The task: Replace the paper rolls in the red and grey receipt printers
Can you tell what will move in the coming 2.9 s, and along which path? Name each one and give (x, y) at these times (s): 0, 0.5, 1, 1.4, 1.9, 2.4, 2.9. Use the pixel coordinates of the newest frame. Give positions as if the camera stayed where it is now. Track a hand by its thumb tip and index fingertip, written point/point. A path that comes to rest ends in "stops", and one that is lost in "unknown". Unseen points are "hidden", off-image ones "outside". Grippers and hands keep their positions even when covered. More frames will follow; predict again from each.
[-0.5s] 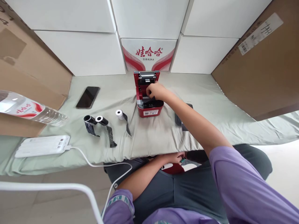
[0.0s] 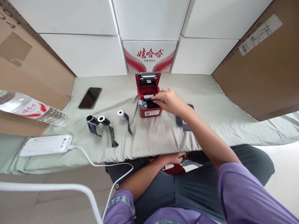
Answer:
black paper roll: (151, 103) (153, 97) stops
left hand: (181, 159)/(184, 161) (182, 159)/(185, 160) (182, 160)/(185, 162) (180, 159)/(183, 160) (180, 159)/(184, 160) (188, 170)/(194, 175) (179, 125)/(179, 120)
right hand: (154, 103)/(151, 104) (146, 78)/(144, 80) (144, 93)/(146, 87) (186, 101)/(181, 91) (178, 108)/(169, 104) (197, 109)/(193, 102) (197, 114)/(196, 106)

